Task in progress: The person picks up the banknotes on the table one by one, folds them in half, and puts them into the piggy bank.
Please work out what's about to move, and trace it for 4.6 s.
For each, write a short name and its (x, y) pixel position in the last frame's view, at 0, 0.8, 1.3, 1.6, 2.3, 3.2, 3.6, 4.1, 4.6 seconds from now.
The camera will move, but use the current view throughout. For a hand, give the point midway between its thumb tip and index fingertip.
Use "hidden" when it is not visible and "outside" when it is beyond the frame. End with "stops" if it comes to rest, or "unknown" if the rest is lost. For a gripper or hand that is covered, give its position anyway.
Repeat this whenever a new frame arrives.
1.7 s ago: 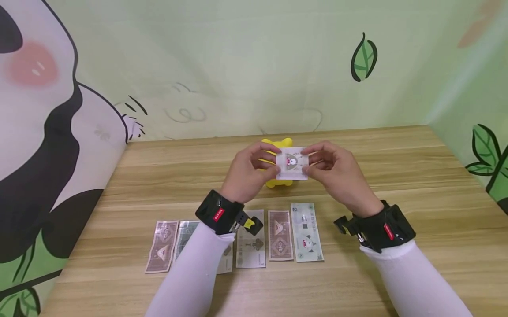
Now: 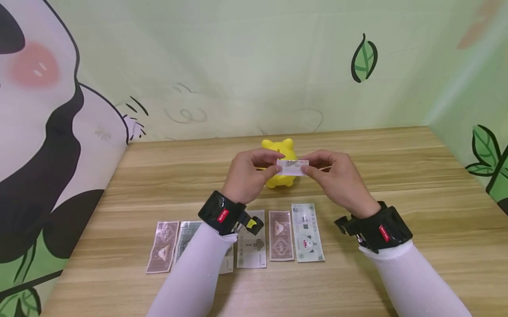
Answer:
left hand: (277, 163) (279, 165) (279, 165) (280, 166) (279, 165) (284, 171) (287, 174) (283, 170) (285, 169)

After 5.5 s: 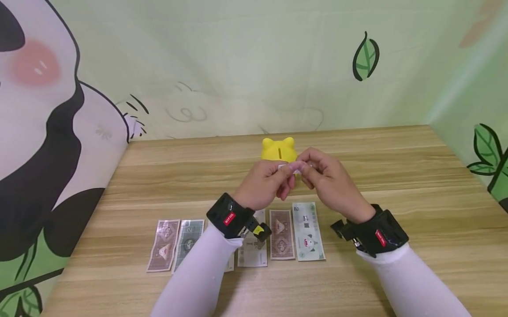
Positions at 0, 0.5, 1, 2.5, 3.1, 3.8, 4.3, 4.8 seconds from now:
left hand: (289, 177) (287, 171) (293, 170) (288, 168) (283, 164) (281, 159) (277, 156) (276, 154)

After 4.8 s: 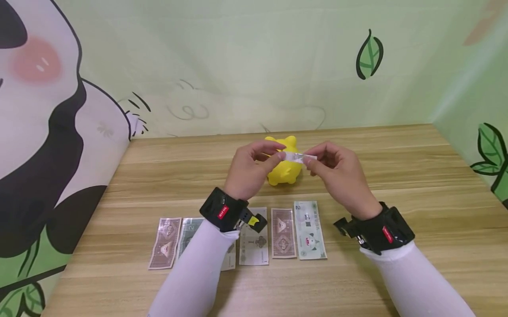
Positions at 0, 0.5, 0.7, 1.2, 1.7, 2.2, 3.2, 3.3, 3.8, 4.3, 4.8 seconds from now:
pale lilac banknote: (298, 158) (303, 154) (302, 155) (303, 154) (303, 155) (293, 152) (286, 155) (284, 154) hidden hidden hidden
left hand: (279, 152) (278, 157) (282, 160) (285, 166) (285, 168) stops
right hand: (297, 157) (302, 155) (302, 155) (302, 155) (300, 156) (289, 153) (274, 153) stops

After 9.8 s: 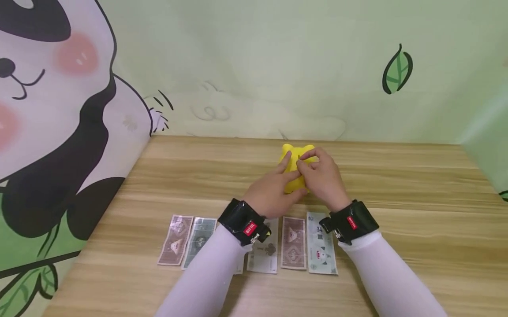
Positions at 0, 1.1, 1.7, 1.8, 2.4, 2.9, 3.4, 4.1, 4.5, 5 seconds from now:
reddish-brown banknote: (175, 240) (175, 240) (175, 240) (177, 242) (177, 242) (175, 240) (193, 225) (289, 185) (307, 177) (306, 180)
left hand: (299, 178) (191, 204) (170, 216) (169, 216) (169, 217) (170, 221) (186, 208) (278, 178) (291, 165) (292, 172)
right hand: (292, 161) (228, 212) (189, 235) (186, 237) (186, 239) (187, 239) (231, 212) (292, 180) (309, 170) (310, 171)

